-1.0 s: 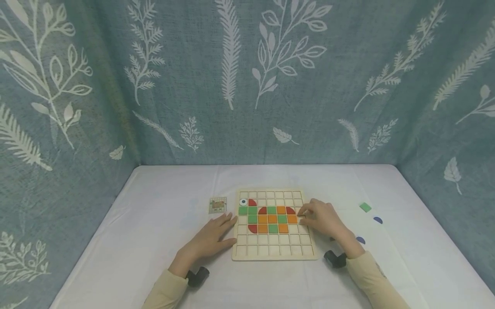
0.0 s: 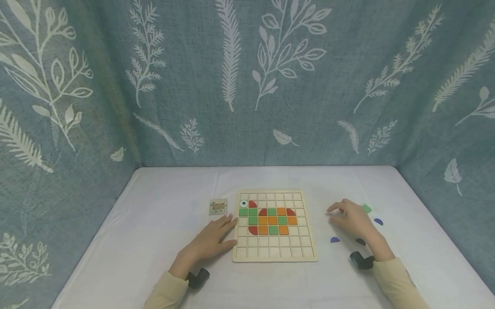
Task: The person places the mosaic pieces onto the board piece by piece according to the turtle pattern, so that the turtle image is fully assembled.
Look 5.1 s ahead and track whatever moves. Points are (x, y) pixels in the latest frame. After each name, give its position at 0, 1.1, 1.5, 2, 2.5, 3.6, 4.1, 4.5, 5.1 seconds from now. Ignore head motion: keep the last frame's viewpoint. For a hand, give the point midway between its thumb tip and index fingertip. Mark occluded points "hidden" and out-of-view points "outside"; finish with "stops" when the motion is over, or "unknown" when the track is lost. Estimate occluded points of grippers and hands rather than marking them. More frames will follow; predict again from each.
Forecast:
green square tile: (367, 209) (366, 209) (366, 208) (366, 208) (360, 209) (327, 214) (315, 218) (308, 221) (298, 227)
right hand: (317, 213) (351, 208) (355, 208) (357, 208) (351, 207) (317, 211) (306, 216) (300, 220) (289, 224)

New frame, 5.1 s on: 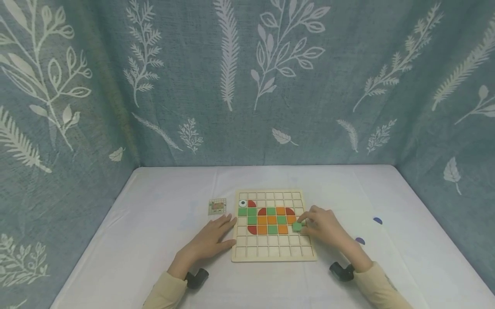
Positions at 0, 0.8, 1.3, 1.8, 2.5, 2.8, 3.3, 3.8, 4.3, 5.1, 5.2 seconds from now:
right hand: (288, 224) (284, 227) (285, 227) (291, 226) (313, 221) (326, 217) (344, 214) (360, 216) stops

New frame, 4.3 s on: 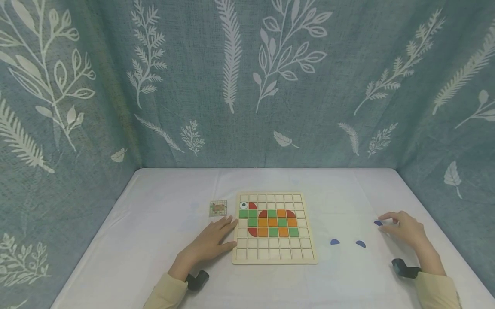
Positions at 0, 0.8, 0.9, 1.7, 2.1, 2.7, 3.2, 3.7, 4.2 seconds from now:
blue semicircle tile: (378, 223) (376, 222) (374, 222) (352, 220) (341, 221) (323, 219) (311, 219) (303, 221) (302, 220)
right hand: (367, 221) (365, 221) (364, 221) (342, 219) (330, 219) (312, 217) (300, 218) (292, 220) (290, 219)

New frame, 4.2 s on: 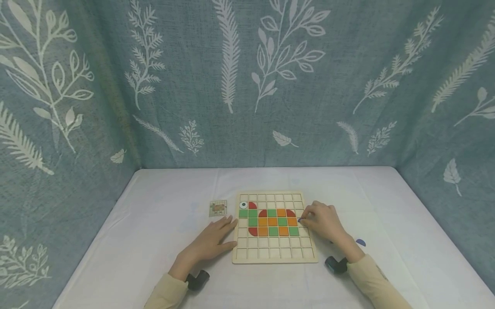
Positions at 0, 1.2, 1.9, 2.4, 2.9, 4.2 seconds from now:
right hand: (290, 219) (292, 220) (293, 219) (294, 219) (303, 219) (323, 237)

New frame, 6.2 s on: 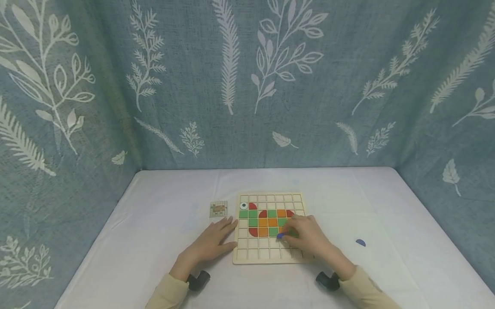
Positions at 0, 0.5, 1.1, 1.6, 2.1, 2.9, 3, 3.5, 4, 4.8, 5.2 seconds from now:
blue semicircle tile: (280, 236) (269, 240) (264, 243) stops
right hand: (271, 234) (260, 237) (257, 241) (258, 243) (268, 244) (294, 241) (297, 241) (313, 238) (330, 235) (348, 240) (344, 238)

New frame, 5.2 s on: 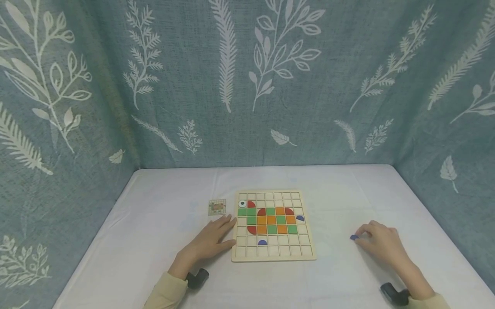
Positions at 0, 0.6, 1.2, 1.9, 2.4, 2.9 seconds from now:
blue semicircle tile: (353, 237) (337, 234) (316, 233) (291, 238) (283, 239) hidden
right hand: (343, 235) (325, 232) (307, 231) (281, 237) (273, 237) unknown

